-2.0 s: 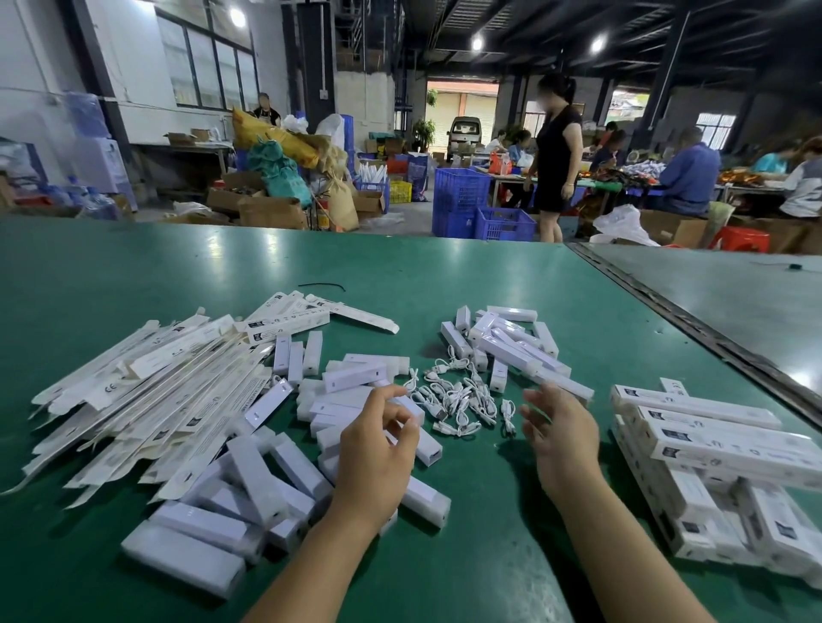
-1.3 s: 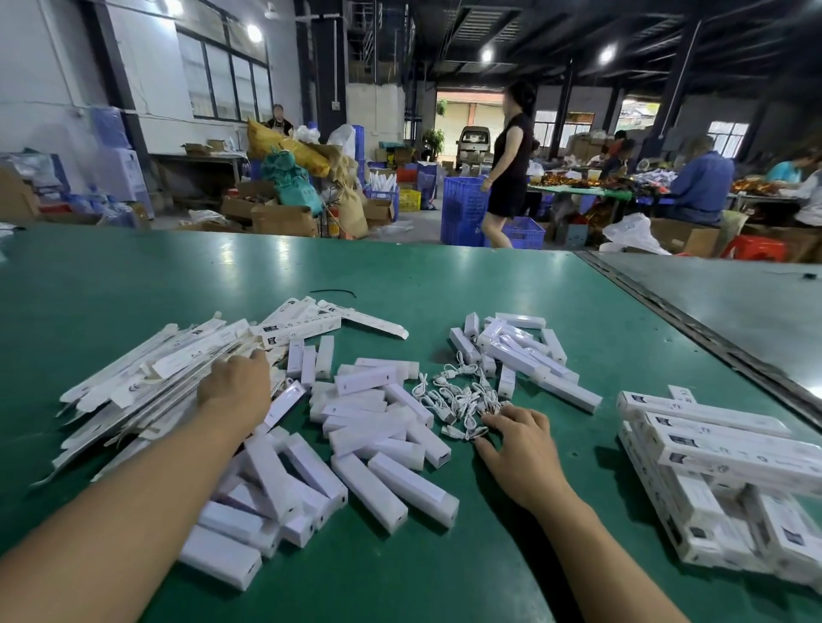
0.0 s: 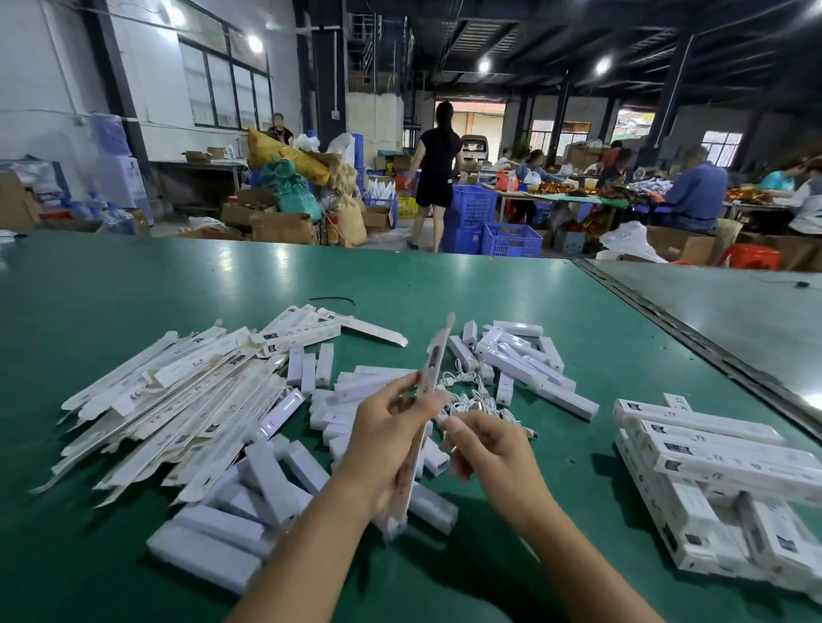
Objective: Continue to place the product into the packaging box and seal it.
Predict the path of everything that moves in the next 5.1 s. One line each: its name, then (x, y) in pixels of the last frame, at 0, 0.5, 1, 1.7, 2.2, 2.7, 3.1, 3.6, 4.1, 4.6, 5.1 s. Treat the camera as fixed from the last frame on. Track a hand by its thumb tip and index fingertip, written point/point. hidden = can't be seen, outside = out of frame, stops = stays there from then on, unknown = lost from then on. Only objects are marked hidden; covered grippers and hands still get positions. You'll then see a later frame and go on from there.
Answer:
long white printed packaging box: (421, 421) (408, 436) (404, 439) (417, 385) (415, 373) (431, 391) (405, 397) (408, 388) (406, 379) (419, 386) (423, 411)
left hand: (447, 391)/(440, 383) (411, 393)/(408, 376) (393, 397)/(401, 389) (472, 440)/(431, 377) (443, 429)/(426, 382) (439, 428)/(447, 396) (424, 416)/(430, 396) (421, 414)/(439, 400) (438, 427)/(430, 387) (445, 427)/(447, 412) (358, 385)/(389, 394)
right hand: (445, 421)/(440, 435) (412, 448)/(420, 410) (408, 456)/(406, 408) (464, 402)/(450, 405) (442, 437)/(434, 403) (439, 437)/(458, 425) (422, 451)/(426, 432) (435, 432)/(442, 410) (444, 427)/(441, 419) (438, 435)/(447, 419) (448, 440)/(452, 400)

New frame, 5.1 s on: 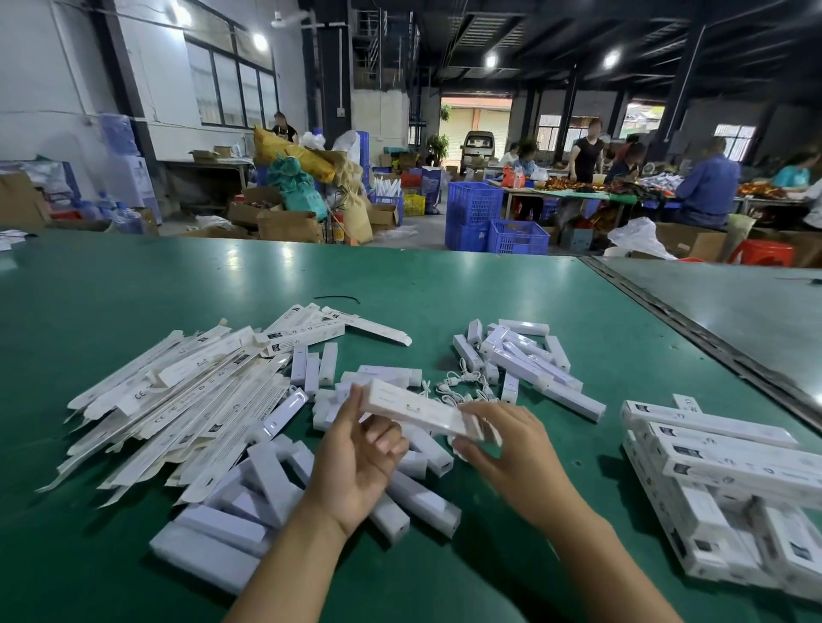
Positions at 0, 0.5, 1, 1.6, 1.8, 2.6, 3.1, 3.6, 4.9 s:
long white printed packaging box: (426, 412) (392, 407) (336, 398) (330, 398) (330, 399) (342, 400) (383, 408) (380, 404) (366, 406)
white rectangular light bar: (417, 500) (417, 498) (424, 480) (456, 399) (455, 399) (457, 399) hidden hidden hidden
coiled white cable: hidden hidden hidden (460, 447) (460, 447) (460, 447) (460, 447) (460, 447) (459, 464)
left hand: (361, 386)/(392, 396) (397, 402)/(405, 404) (327, 384)/(340, 397) (326, 387)/(346, 391) (324, 386)/(347, 388) (360, 390)/(360, 384) (400, 405)/(395, 395) (387, 395)/(387, 396) (371, 393)/(371, 396)
right hand: (452, 442)/(456, 401) (423, 509)/(422, 420) (451, 481)/(435, 429) (495, 400)/(490, 395) (494, 399)/(490, 394) (494, 398)/(485, 385) (462, 415)/(461, 410) (482, 398)/(473, 400) (439, 484)/(455, 445)

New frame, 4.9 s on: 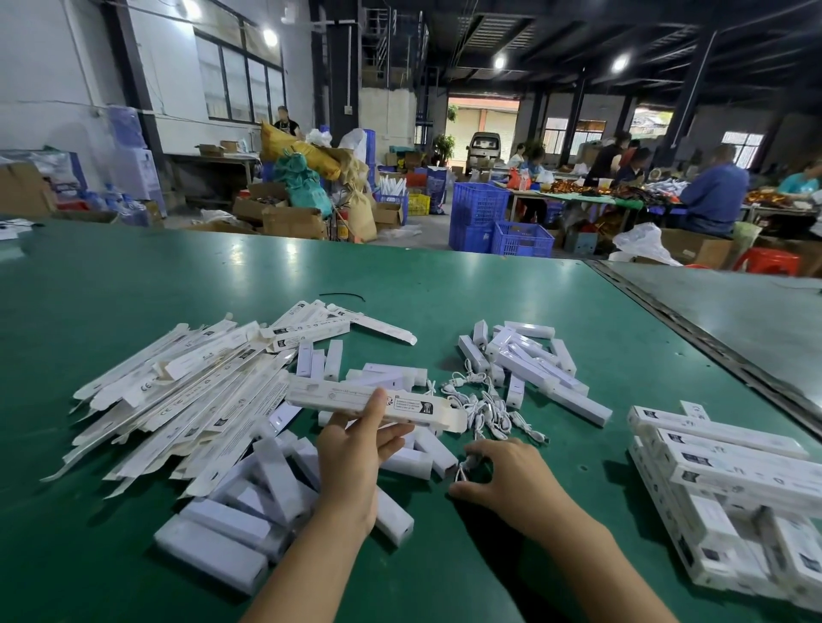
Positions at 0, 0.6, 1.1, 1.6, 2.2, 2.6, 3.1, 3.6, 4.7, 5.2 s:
long white printed packaging box: (372, 403) (369, 402) (382, 403) (385, 404) (406, 407) (421, 397) (427, 411) (426, 420) (418, 401) (423, 391)
coiled white cable: (465, 465) (475, 417) (467, 424) hidden hidden hidden hidden hidden hidden hidden
left hand: (378, 391)/(378, 394) (375, 391)/(374, 390) (399, 399)/(397, 393) (406, 403)/(401, 394) (413, 406)/(407, 403) (463, 441)/(443, 390) (455, 428)/(443, 403) (439, 424)/(434, 405) (454, 429)/(445, 400) (449, 430)/(446, 406)
right hand: (444, 484)/(460, 446) (475, 429)/(473, 404) (461, 433)/(472, 428) (460, 437)/(466, 417) (452, 453)/(474, 457) (463, 436)/(477, 443) (465, 429)/(470, 451) (453, 459)/(444, 436) (456, 437)/(455, 432) (443, 439)/(449, 431)

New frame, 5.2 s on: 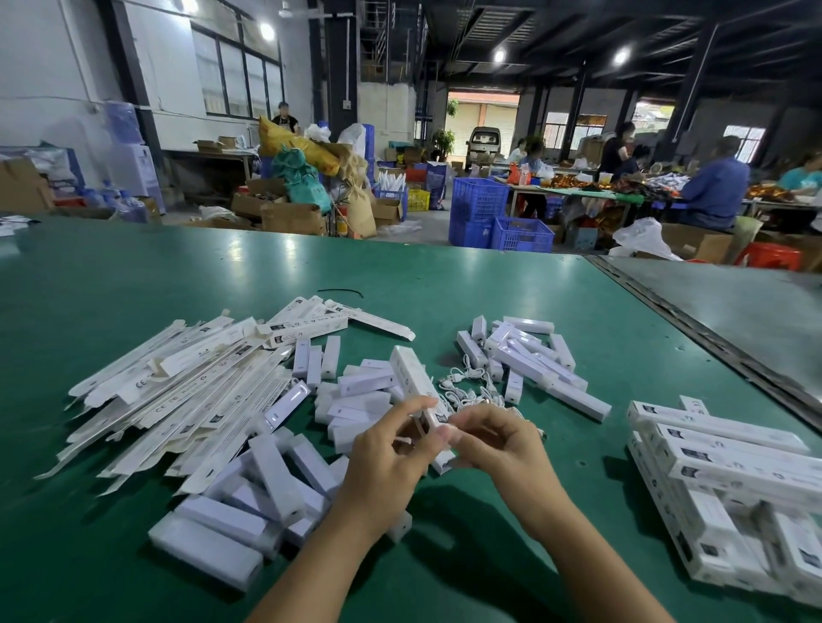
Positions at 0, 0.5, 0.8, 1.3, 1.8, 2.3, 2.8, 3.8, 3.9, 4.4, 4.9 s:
long white printed packaging box: (420, 387) (500, 369) (662, 391) (732, 422) stops
long white printed packaging box: hidden hidden hidden hidden (146, 408) (146, 408) (154, 400) (410, 381) (408, 384) (406, 419) (435, 373)
white rectangular light bar: (386, 510) (386, 510) (386, 510) (386, 510) (386, 510) (386, 510) (377, 496) (403, 479) stops
left hand: (447, 427)/(444, 402) (460, 447)/(453, 381) (437, 443)/(435, 397) (429, 443)/(430, 400) (414, 399)/(414, 374) (245, 366)/(224, 329) (209, 373)/(220, 362) (376, 335)/(363, 316) (385, 344)/(385, 332) (401, 383)/(403, 375) (482, 447)/(465, 386)
right hand: (441, 435)/(447, 427) (458, 409)/(447, 413) (593, 383)/(571, 385) (627, 396)/(614, 385) (501, 417)/(495, 416) (467, 443)/(466, 431) (376, 540)/(379, 477) (442, 426)/(442, 398) (425, 440)/(433, 399) (433, 446)/(429, 427) (474, 405)/(463, 407)

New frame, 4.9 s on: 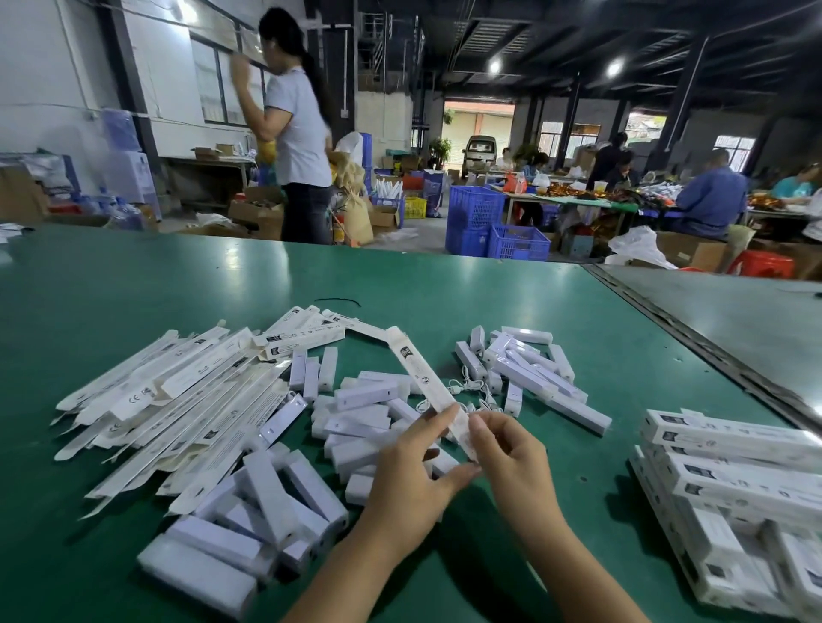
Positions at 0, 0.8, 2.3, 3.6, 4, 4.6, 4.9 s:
long white printed packaging box: (433, 389) (420, 400) (409, 397) (435, 416) (444, 420) (403, 407) (365, 405)
left hand: (481, 464)/(463, 401) (459, 444)/(447, 407) (441, 425)/(439, 407) (455, 442)/(451, 410) (440, 422)/(451, 408) (415, 410)/(416, 410) (356, 395)/(367, 399)
right hand: (472, 420)/(461, 422) (471, 448)/(455, 419) (454, 450)/(455, 439) (458, 446)/(454, 442) (466, 459)/(447, 423) (437, 483)/(448, 407) (418, 534)/(423, 468)

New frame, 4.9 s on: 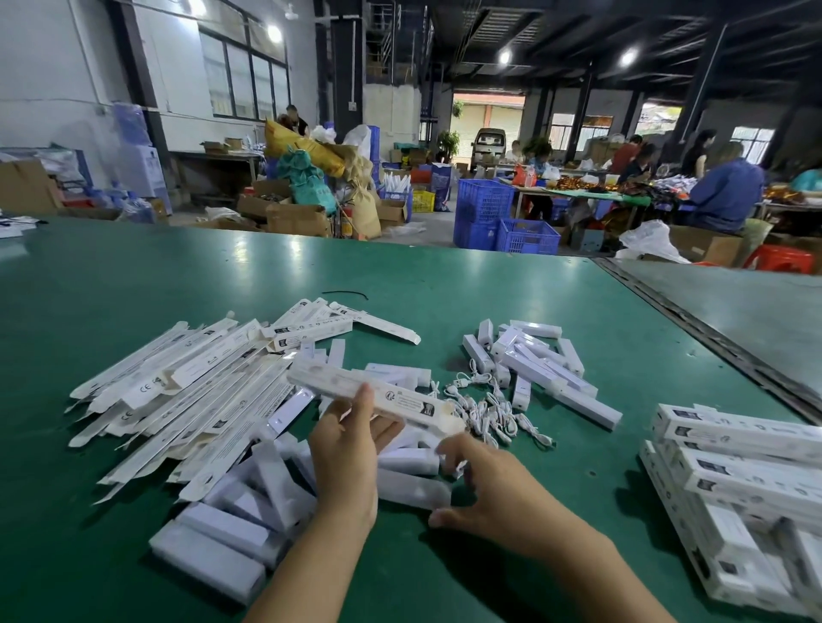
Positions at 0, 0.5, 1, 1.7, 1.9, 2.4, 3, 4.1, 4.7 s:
long white printed packaging box: (372, 396) (339, 392) (336, 392) (327, 390) (323, 389) (333, 386) (360, 393) (372, 405) (366, 400)
white rectangular light bar: (403, 488) (464, 419) (467, 408) (456, 411) (449, 416) (460, 414) (454, 417) hidden hidden
coiled white cable: hidden hidden hidden hidden hidden hidden hidden (500, 440) (480, 451)
left hand: (364, 386)/(374, 390) (325, 386)/(335, 390) (324, 383)/(333, 383) (322, 384)/(330, 385) (318, 384)/(326, 385) (330, 381)/(332, 383) (355, 386)/(355, 381) (361, 393)/(365, 394) (352, 391)/(356, 390)
right hand: (425, 525)/(430, 459) (497, 426)/(489, 415) (503, 416)/(493, 404) (488, 423)/(480, 412) (482, 430)/(473, 424) (493, 422)/(480, 415) (479, 421)/(481, 417) (479, 440)/(500, 431) (485, 462)/(473, 454)

